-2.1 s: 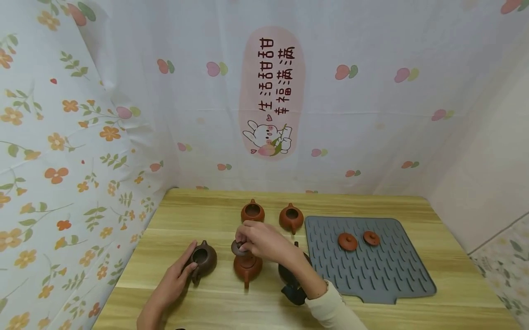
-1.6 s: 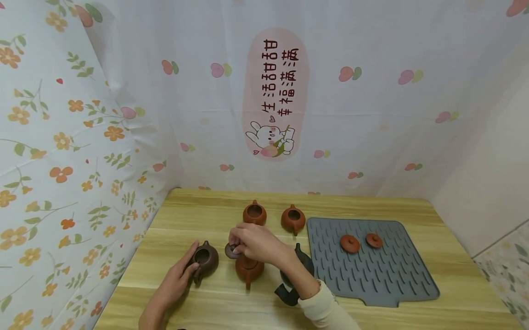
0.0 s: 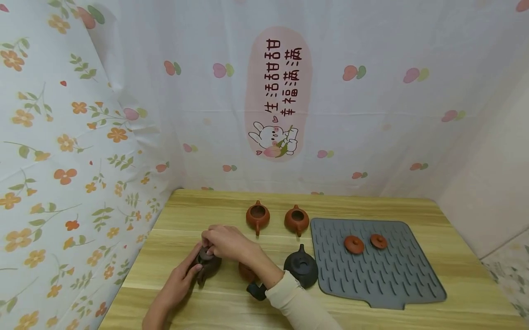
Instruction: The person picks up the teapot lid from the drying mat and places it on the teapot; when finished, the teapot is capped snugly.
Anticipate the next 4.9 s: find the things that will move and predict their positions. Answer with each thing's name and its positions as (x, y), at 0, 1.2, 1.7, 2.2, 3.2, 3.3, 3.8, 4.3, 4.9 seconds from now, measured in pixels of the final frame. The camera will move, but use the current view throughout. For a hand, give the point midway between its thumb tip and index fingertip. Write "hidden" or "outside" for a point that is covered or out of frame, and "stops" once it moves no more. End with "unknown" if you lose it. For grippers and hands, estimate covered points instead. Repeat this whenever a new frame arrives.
left hand: (203, 255) (202, 256) (202, 256) (202, 256) (203, 256) (203, 256) (204, 253) (230, 229) (290, 214)
right hand: (208, 251) (204, 255) (203, 255) (205, 256) (206, 256) (206, 256) (214, 252) (320, 222) (363, 228)

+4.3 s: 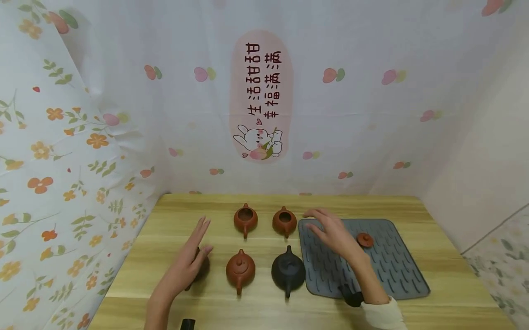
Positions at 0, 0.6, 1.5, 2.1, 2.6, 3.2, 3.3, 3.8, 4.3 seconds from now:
small red clay teapot lid: (365, 240) hidden hidden (365, 238) (363, 239) (342, 229) (337, 229) (316, 222) (303, 219)
left hand: (216, 232) (276, 216) (288, 215) (282, 218) stops
right hand: (306, 223) (349, 227) (358, 232) (364, 238) (368, 238) (346, 230) (340, 229) (319, 222) (305, 219)

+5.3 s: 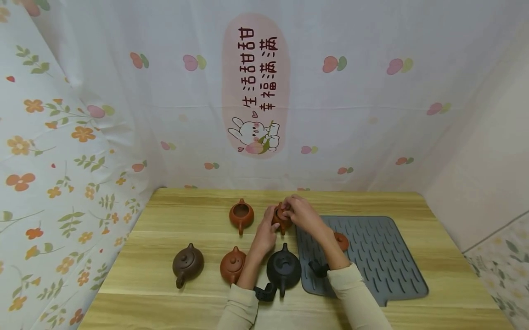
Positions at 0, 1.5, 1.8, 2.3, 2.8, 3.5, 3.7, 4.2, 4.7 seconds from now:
right hand: (286, 213) (283, 212) (283, 212) (282, 212) (307, 210) (336, 226) (339, 230) (342, 239) (343, 242)

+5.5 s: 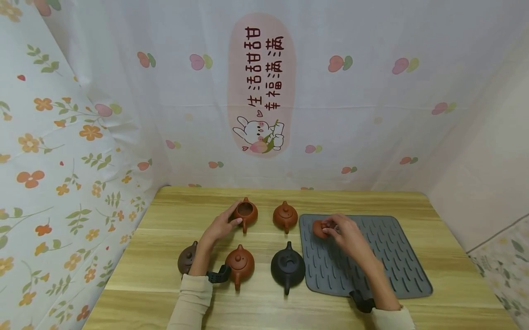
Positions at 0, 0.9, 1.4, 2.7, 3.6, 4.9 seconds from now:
larger red clay teapot lid: (322, 228) (293, 223) (281, 218) (260, 211) (249, 207) (243, 208)
right hand: (326, 229) (299, 223) (285, 219) (264, 209) (252, 206) (247, 205)

